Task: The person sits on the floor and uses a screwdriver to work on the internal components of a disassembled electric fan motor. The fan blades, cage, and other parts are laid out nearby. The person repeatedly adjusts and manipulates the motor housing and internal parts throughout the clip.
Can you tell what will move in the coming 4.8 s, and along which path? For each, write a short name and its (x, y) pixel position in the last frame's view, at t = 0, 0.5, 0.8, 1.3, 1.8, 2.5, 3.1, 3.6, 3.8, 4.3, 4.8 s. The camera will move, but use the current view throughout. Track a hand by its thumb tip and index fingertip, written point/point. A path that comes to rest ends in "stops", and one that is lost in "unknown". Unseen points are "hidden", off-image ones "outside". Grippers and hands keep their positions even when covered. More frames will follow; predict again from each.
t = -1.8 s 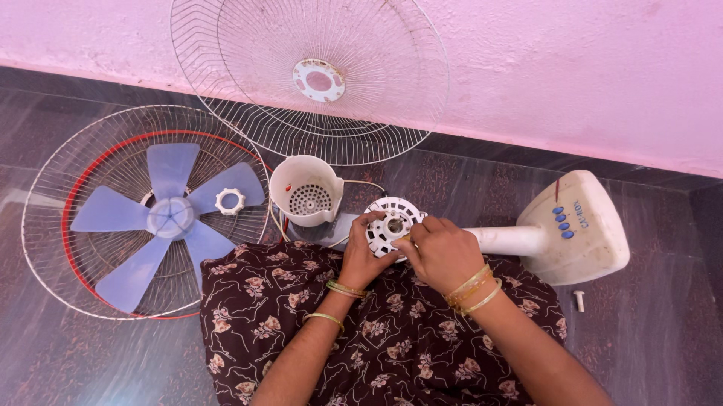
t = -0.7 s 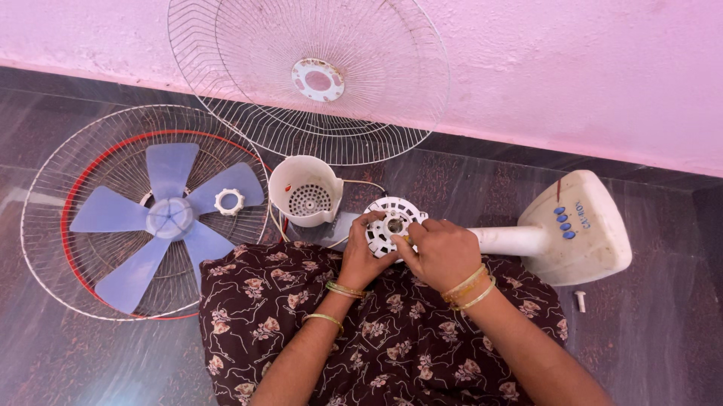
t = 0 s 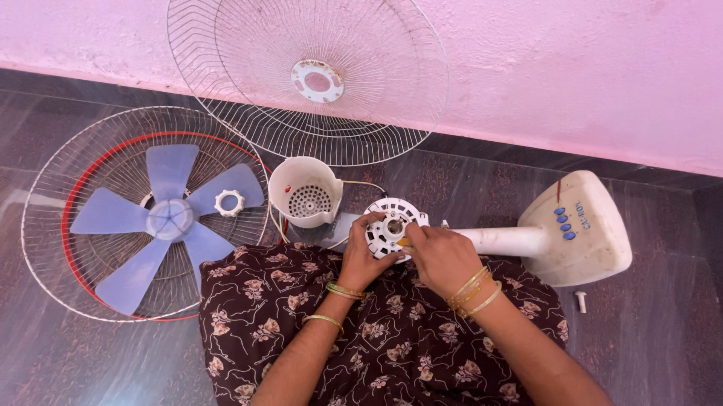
right hand: (408, 247)/(418, 240) (409, 250)/(415, 230) (412, 246)/(416, 236) (408, 252)/(412, 228) (409, 241)/(414, 233) (403, 242)/(405, 225) (412, 247)/(415, 241) (394, 240)/(417, 244) (398, 237)/(412, 223) (409, 245)/(400, 224) (397, 240)/(412, 240)

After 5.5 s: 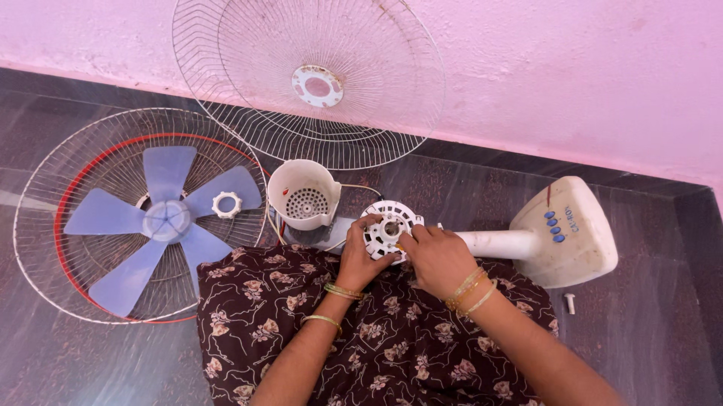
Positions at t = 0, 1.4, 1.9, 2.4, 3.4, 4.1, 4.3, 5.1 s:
yellow-handled screwdriver: (401, 246) (404, 246) (404, 247) (403, 248) (422, 217) stops
left hand: (398, 257)/(372, 220) (400, 258)/(374, 219) (397, 255)/(374, 219) (398, 257)/(373, 219) (381, 239)/(358, 217) (375, 234)/(362, 233) (376, 234)/(363, 231) (375, 235)/(371, 233)
right hand: (414, 261)/(409, 243) (410, 245)/(429, 248) (417, 262)/(418, 253) (412, 251)/(420, 247) (419, 229)/(418, 217) stops

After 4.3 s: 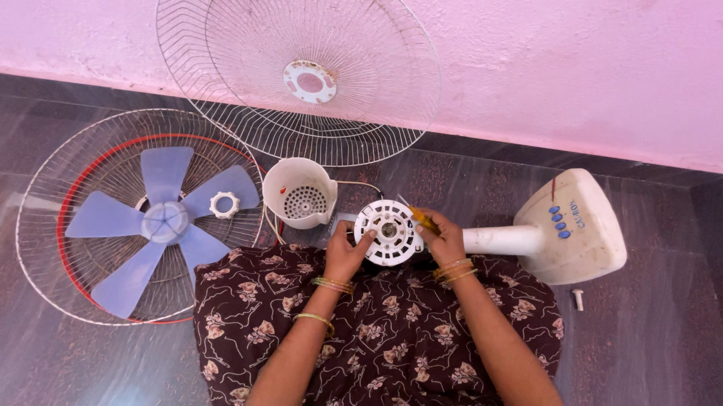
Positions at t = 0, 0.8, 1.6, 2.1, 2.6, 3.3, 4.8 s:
yellow-handled screwdriver: (420, 217) (418, 218) (419, 218) (420, 220) (420, 220) (420, 223) (420, 267)
left hand: (373, 232)/(360, 229) (372, 233)/(368, 232) (373, 237)/(368, 232) (386, 256)/(355, 212) (376, 272)/(376, 198) (378, 271)/(377, 201) (384, 273)/(376, 200)
right hand: (417, 228)/(416, 212) (415, 228)/(416, 213) (415, 228)/(416, 213) (416, 231)/(415, 218) (417, 232)/(416, 218) (418, 234)/(417, 218) (434, 279)/(430, 264)

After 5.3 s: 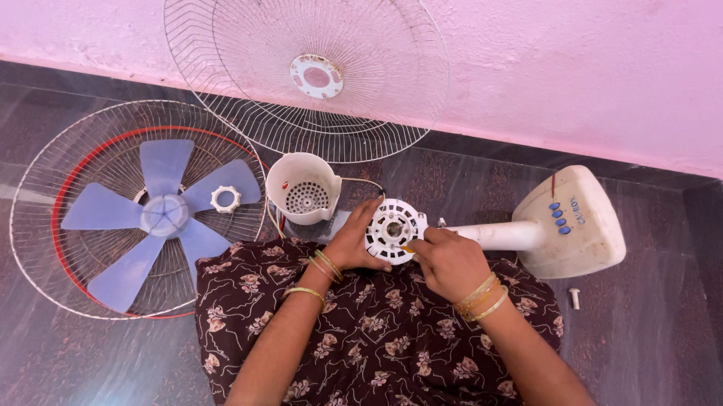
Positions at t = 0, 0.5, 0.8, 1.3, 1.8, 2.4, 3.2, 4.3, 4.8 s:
right hand: (419, 258)/(414, 248) (415, 261)/(414, 252) (419, 266)/(410, 252) (417, 262)/(410, 250) (417, 265)/(409, 255) (405, 246)/(417, 243) (408, 251)/(414, 238) (423, 256)/(420, 235) (419, 261)/(411, 235)

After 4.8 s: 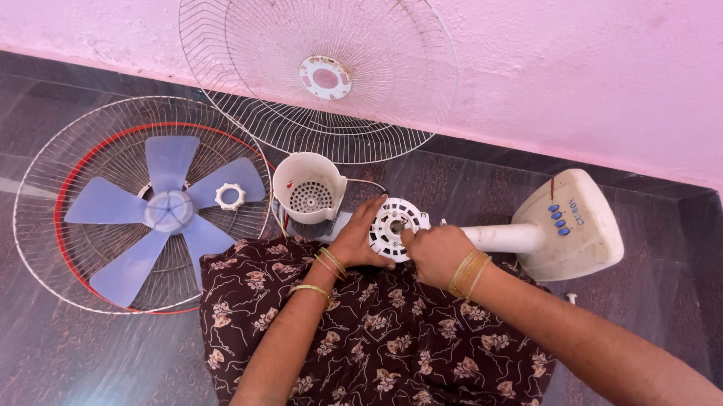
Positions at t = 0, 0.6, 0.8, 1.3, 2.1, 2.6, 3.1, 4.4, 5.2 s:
yellow-handled screwdriver: hidden hidden hidden hidden (412, 243) (413, 242) (414, 242) (422, 248) (482, 190)
right hand: (422, 262)/(414, 236) (416, 262)/(415, 251) (415, 257)/(409, 241) (419, 269)/(412, 250) (425, 248)/(420, 239) (416, 253)/(412, 239) (417, 239)/(421, 241) (429, 246)/(425, 248) (477, 204)/(478, 200)

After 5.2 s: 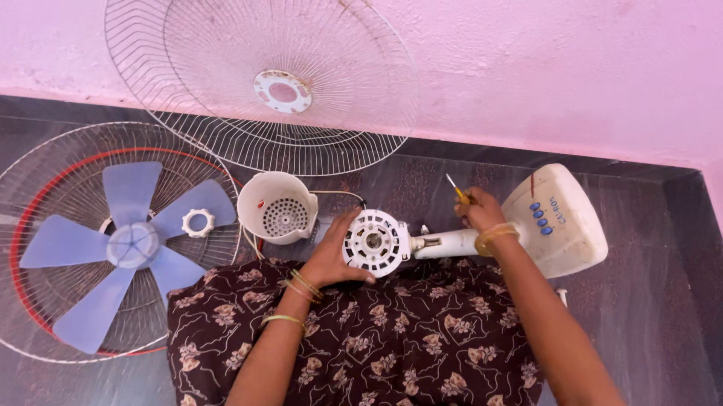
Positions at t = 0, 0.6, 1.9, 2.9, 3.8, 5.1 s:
yellow-handled screwdriver: (460, 193) (456, 174) (417, 178) (366, 211) (375, 212) (380, 216)
left hand: (373, 282)/(358, 208) (371, 272)/(353, 207) (371, 277)/(356, 211) (355, 240)/(349, 228) (349, 234)/(348, 227) (354, 250)/(355, 242)
right hand: (456, 208)/(457, 203) (451, 181)/(454, 177) (398, 194)/(397, 192) (361, 232)/(359, 229) (369, 230)/(358, 224) (370, 231)/(360, 226)

